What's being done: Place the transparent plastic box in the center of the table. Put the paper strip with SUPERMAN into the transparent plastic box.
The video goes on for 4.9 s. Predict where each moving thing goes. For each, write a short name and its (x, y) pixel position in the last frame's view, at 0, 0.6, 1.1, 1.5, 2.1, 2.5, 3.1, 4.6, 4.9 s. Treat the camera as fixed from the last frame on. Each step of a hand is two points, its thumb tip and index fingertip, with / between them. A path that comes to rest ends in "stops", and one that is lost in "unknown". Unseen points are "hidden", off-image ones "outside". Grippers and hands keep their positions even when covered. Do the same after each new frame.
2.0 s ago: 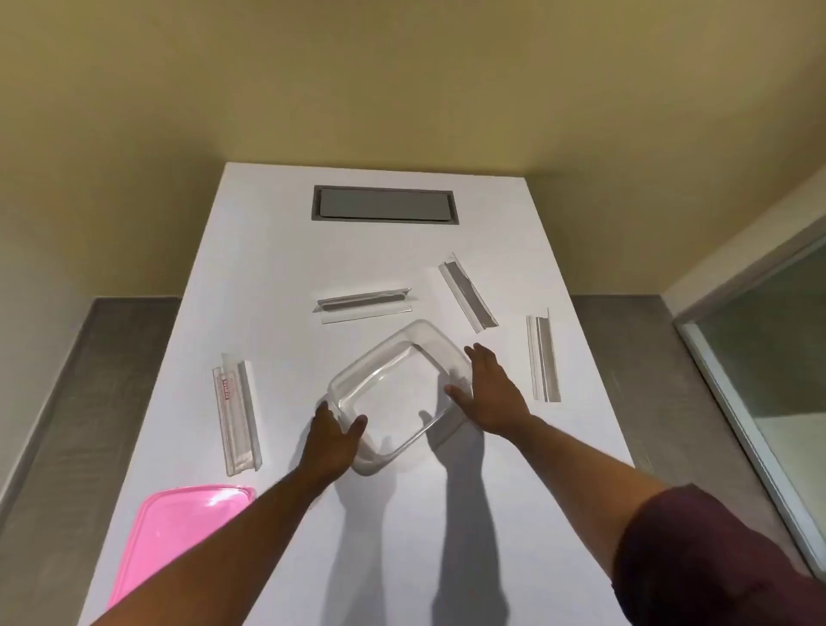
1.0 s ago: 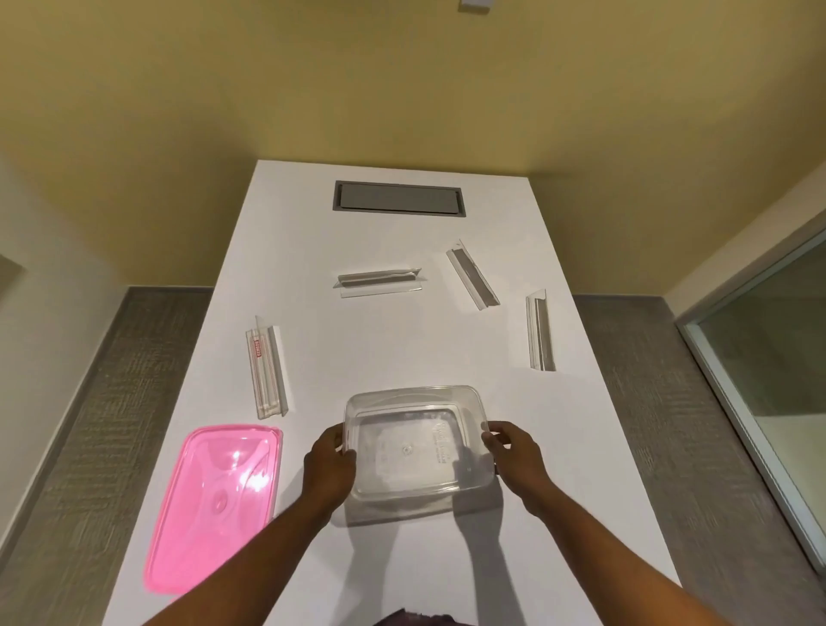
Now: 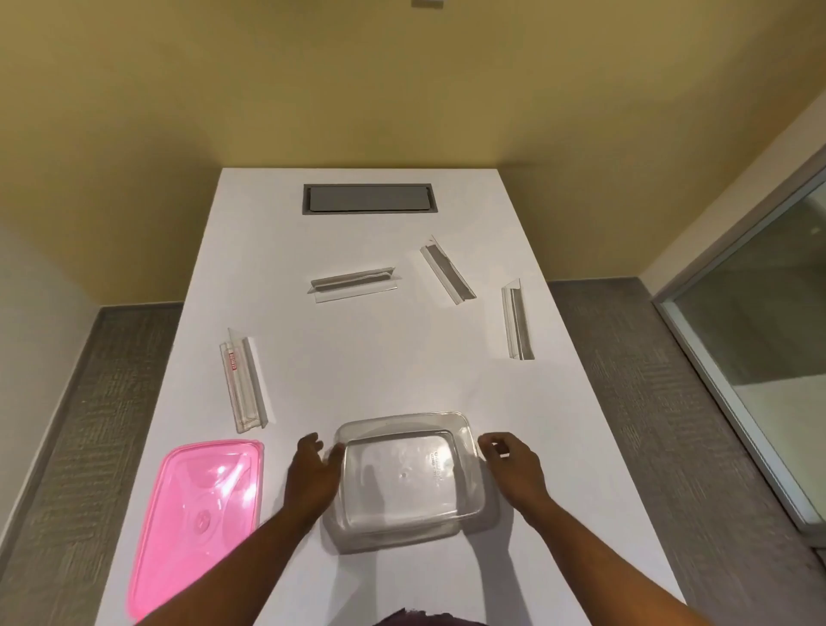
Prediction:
SUPERMAN paper strip in clear holder: (518, 321) (518, 321) (523, 318) (521, 321) (492, 319) (464, 311) (406, 419) (400, 459) (398, 457)
left hand: (342, 446)/(318, 436) (467, 316)/(454, 308) (525, 290)/(515, 269) (524, 293)/(515, 274) (496, 308)/(475, 298) (471, 329)/(453, 299) (386, 435)/(393, 393) (346, 471)/(367, 451) (352, 479)/(368, 456)
right hand: (481, 440)/(480, 442) (530, 363)/(528, 371) (531, 348)/(528, 351) (532, 349)/(528, 350) (511, 359)/(514, 346) (484, 357)/(486, 346) (434, 414)/(417, 394) (440, 454)/(434, 451) (451, 474)/(438, 457)

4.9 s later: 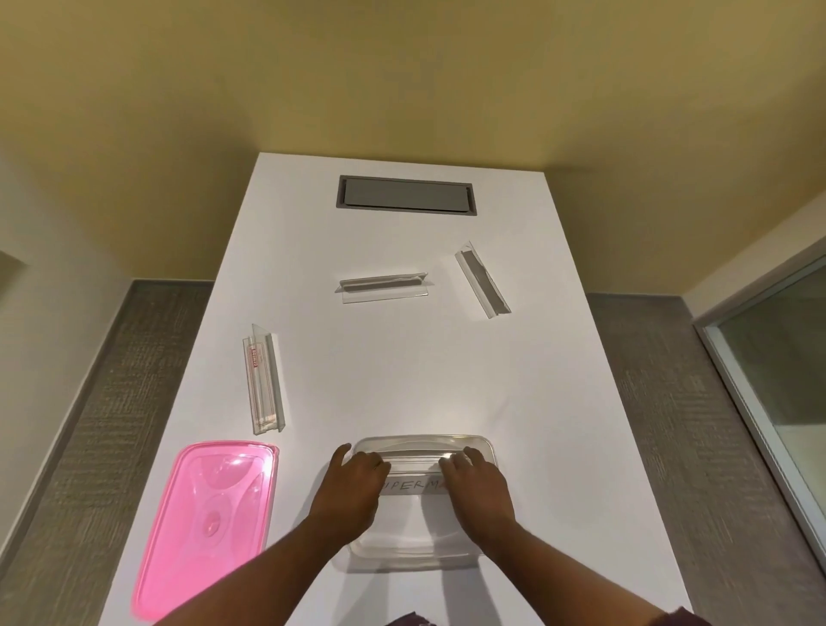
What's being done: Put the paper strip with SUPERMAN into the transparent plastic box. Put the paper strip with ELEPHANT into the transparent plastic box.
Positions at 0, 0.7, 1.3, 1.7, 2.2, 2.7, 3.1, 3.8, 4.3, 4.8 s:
ELEPHANT paper strip in clear holder: (483, 281) (483, 281) (483, 281) (480, 282) (433, 333) (415, 373) (410, 425) (427, 502) (422, 517) (421, 523)
left hand: (366, 501)/(384, 477) (367, 386)/(368, 368) (377, 388)/(363, 345) (377, 388)/(362, 344) (429, 343)/(416, 331) (429, 401)/(401, 369) (403, 450)/(398, 399) (405, 516)/(413, 480) (393, 520)/(401, 496) (389, 516)/(401, 498)
right hand: (470, 505)/(457, 485) (482, 348)/(481, 353) (502, 301)/(502, 306) (501, 299)/(503, 298) (469, 363)/(473, 360) (425, 452)/(452, 413) (447, 466)/(478, 420) (463, 508)/(444, 480) (454, 522)/(438, 492) (455, 519)/(439, 496)

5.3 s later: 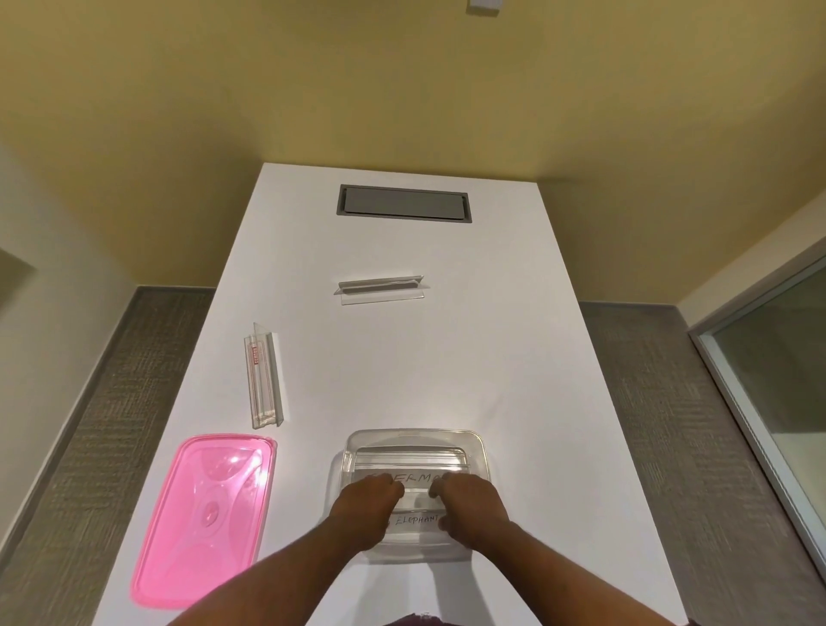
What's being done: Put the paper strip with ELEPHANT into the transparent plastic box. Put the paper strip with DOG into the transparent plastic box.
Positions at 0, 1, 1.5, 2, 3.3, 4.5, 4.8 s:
DOG paper strip in clear holder: (381, 288) (381, 288) (376, 288) (381, 290) (426, 429) (421, 514) (417, 515)
left hand: (382, 515)/(397, 491) (345, 381)/(336, 353) (343, 379)/(331, 350) (342, 379)/(331, 350) (392, 448)/(391, 417) (375, 517)/(379, 486) (370, 513)/(376, 485)
right hand: (445, 516)/(431, 489) (433, 336)/(430, 337) (414, 273)/(422, 278) (417, 279)/(421, 275) (492, 433)/(492, 414) (460, 512)/(447, 484) (460, 510)/(446, 492)

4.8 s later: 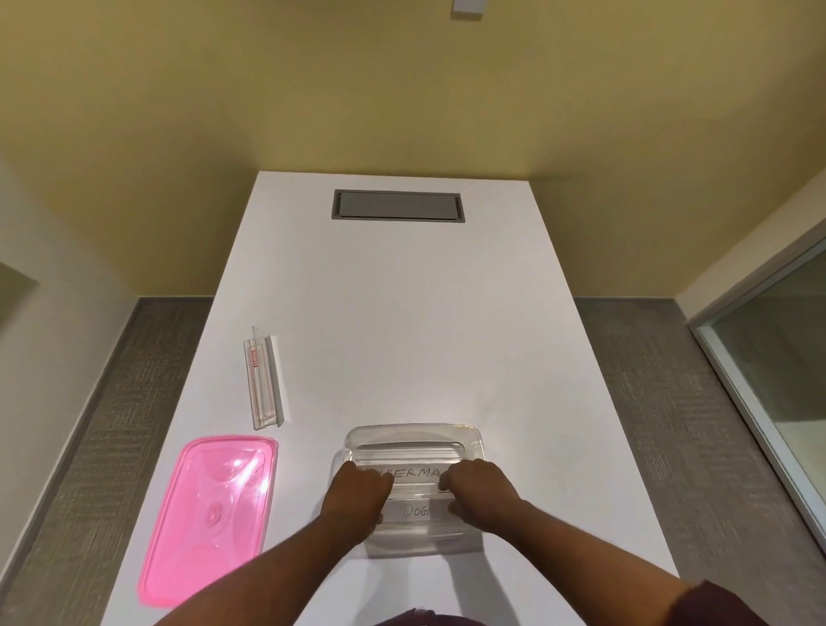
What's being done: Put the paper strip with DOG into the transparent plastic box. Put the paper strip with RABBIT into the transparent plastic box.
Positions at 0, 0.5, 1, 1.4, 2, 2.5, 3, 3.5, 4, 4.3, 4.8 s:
RABBIT paper strip in clear holder: (263, 379) (263, 379) (263, 379) (263, 379) (276, 371) (349, 385) (405, 430) (413, 468) stops
left hand: (370, 508)/(376, 480) (368, 506)/(377, 483) (367, 429)/(365, 436) (274, 403)/(258, 397) (249, 393)/(261, 388) (300, 390)/(326, 386) (381, 407)/(378, 394) (377, 465)/(390, 447) (371, 461)/(380, 452) (367, 463)/(381, 457) (373, 468)/(387, 456)
right hand: (459, 502)/(446, 485) (453, 506)/(443, 486) (415, 440)/(424, 437) (347, 380)/(350, 377) (307, 376)/(304, 362) (388, 373)/(364, 357) (441, 421)/(426, 398) (453, 460)/(435, 441) (437, 464)/(420, 453) (435, 466)/(426, 451) (433, 469)/(425, 448)

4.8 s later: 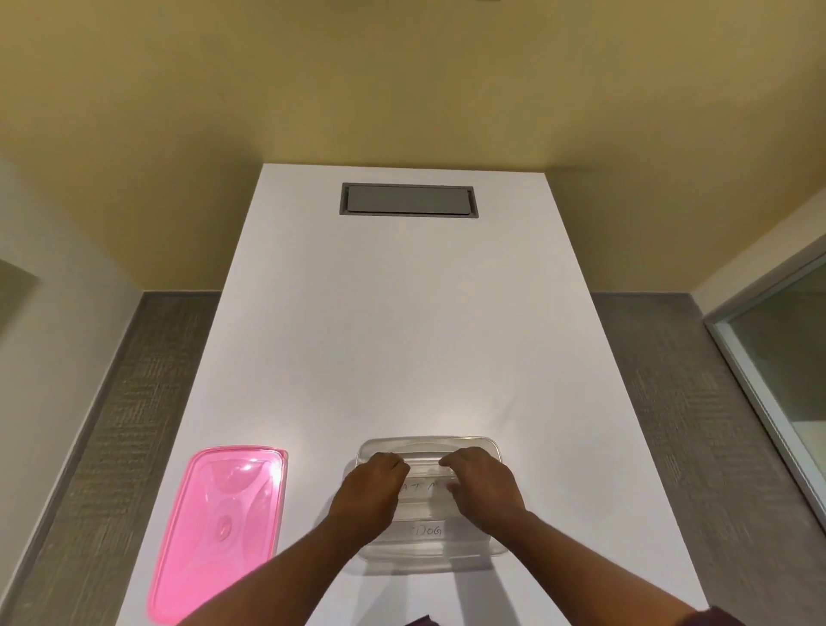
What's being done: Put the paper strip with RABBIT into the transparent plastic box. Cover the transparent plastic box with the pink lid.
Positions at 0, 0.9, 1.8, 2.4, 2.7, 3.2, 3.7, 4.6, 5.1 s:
pink plastic lid: (221, 528) (221, 528) (225, 549) (253, 474) (279, 466) (376, 473) (435, 488) (434, 498) (434, 498)
RABBIT paper strip in clear holder: (427, 478) (413, 499) (413, 499) (413, 499) (413, 499) hidden hidden hidden hidden
left hand: (387, 485)/(402, 471) (245, 530)/(252, 506) (175, 577)/(170, 561) (205, 530)/(229, 514) (264, 514)/(297, 521) (298, 453)/(317, 455) (346, 484)/(359, 486) (362, 507)/(364, 478) (363, 503)/(359, 483)
right hand: (449, 485)/(441, 461) (324, 492)/(323, 481) (248, 548)/(291, 511) (267, 470)/(294, 429) (323, 441)/(346, 400) (448, 445)/(446, 438) (510, 479)/(508, 468) (501, 492)/(507, 479) (498, 494)/(506, 482)

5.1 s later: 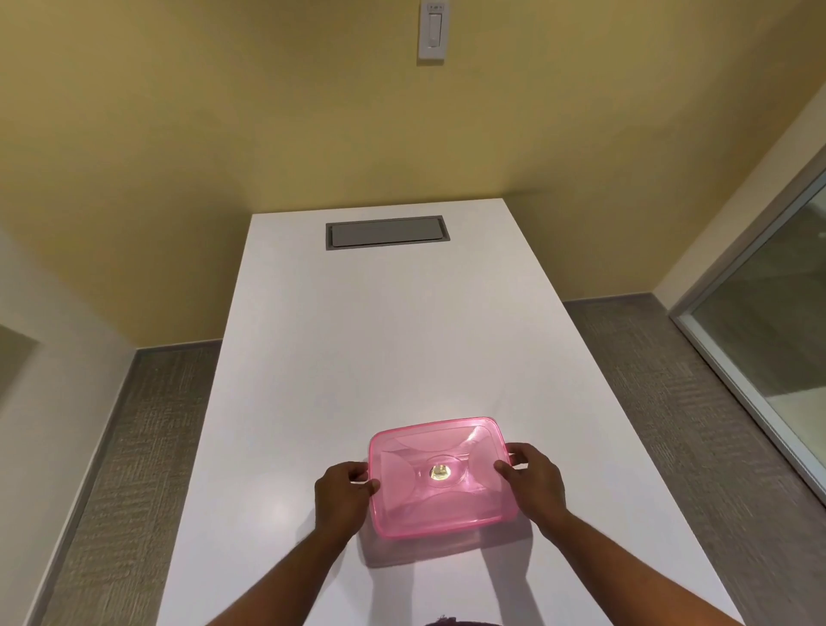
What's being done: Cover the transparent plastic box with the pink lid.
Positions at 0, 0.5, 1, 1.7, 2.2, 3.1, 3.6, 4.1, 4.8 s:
transparent plastic box: (443, 492) (443, 492) (443, 492) (443, 492) (443, 492) (443, 492) (441, 484) (434, 463) (428, 444)
pink plastic lid: (441, 476) (440, 477) (439, 474) (440, 475) (440, 473) (441, 473) (440, 471) (432, 451) (427, 431)
left hand: (378, 487)/(372, 470) (373, 487)/(370, 487) (372, 481)/(365, 496) (371, 429)/(371, 449) (369, 424)/(371, 442) (369, 427)/(373, 448) (359, 438)/(372, 465) (365, 428)/(369, 442) (374, 415)/(355, 424)
right hand: (497, 464)/(503, 454) (497, 466)/(506, 458) (496, 466)/(506, 472) (505, 419)/(501, 450) (494, 416)/(494, 439) (488, 414)/(497, 434) (502, 413)/(497, 445) (487, 409)/(479, 426) (471, 396)/(485, 403)

